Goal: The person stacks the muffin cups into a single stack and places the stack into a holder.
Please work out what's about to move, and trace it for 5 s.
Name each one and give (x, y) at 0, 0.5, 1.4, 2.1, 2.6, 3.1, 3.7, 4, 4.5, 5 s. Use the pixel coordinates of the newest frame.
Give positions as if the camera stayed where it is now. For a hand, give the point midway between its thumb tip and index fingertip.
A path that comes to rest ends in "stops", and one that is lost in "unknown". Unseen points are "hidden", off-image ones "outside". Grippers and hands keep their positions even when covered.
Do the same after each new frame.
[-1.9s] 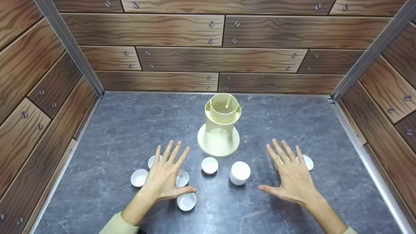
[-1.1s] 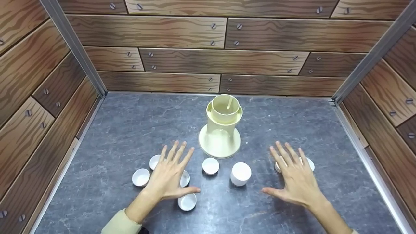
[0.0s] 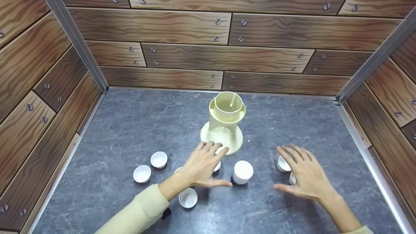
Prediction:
stack of white muffin cups: (242, 172) (242, 172) (242, 172) (242, 173) (241, 175) (240, 178) (240, 180) stops
left hand: (235, 167) (244, 170) (246, 173) (245, 175) (244, 177) (243, 179) (243, 182) stops
right hand: (279, 168) (284, 166) (288, 166) (287, 165) (287, 166) (288, 165) (286, 165) (285, 165) (281, 165) (278, 166)

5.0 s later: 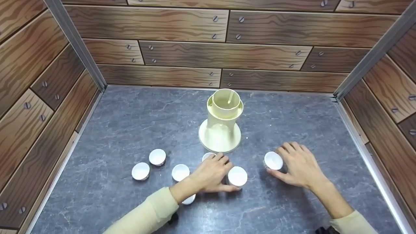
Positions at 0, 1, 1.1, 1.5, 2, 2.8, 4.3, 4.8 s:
white muffin cup: (273, 161) (266, 165) (264, 165) (262, 166) (256, 170) (245, 174) (238, 175) (237, 176)
right hand: (276, 163) (268, 167) (267, 168) (265, 169) (258, 171) (249, 177) (243, 179) (242, 179)

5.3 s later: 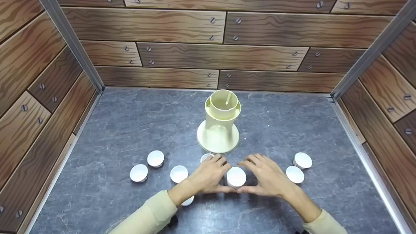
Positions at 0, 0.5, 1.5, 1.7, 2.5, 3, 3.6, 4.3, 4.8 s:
white muffin cup: (294, 175) (294, 175) (294, 175) (294, 175) (294, 175) (294, 175) (293, 176) (288, 174) (281, 172)
right hand: (242, 179) (254, 178) (284, 174) (288, 174) (293, 175) (293, 175) (292, 175) (287, 175) (281, 173)

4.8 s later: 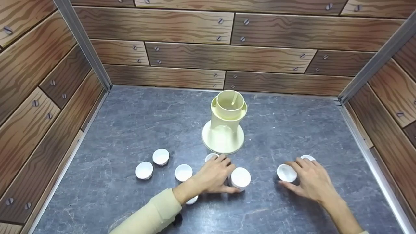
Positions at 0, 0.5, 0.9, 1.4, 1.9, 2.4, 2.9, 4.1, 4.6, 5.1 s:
white muffin cup: (287, 174) (281, 170) (275, 167) (267, 165) (261, 164) (256, 164) (250, 168) (243, 175) stops
right hand: (286, 175) (281, 171) (276, 169) (267, 167) (261, 166) (256, 167) (251, 170) (244, 177) stops

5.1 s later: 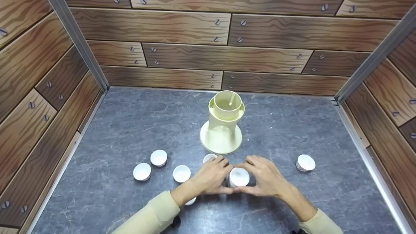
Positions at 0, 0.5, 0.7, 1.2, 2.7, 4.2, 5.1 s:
right hand: (240, 179) (240, 180) (240, 180) (243, 179) (281, 166) (299, 160) (305, 163)

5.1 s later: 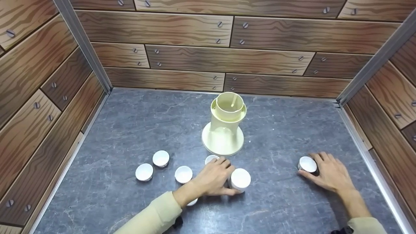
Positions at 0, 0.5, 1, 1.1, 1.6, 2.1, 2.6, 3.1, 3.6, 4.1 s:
white muffin cup: (307, 165) (307, 164) (307, 165) (307, 164) (302, 163) (295, 163) (287, 165) (280, 168) (271, 170) (265, 174)
right hand: (307, 165) (308, 166) (309, 166) (308, 166) (304, 165) (296, 166) (288, 168) (280, 170) (272, 173) (266, 176)

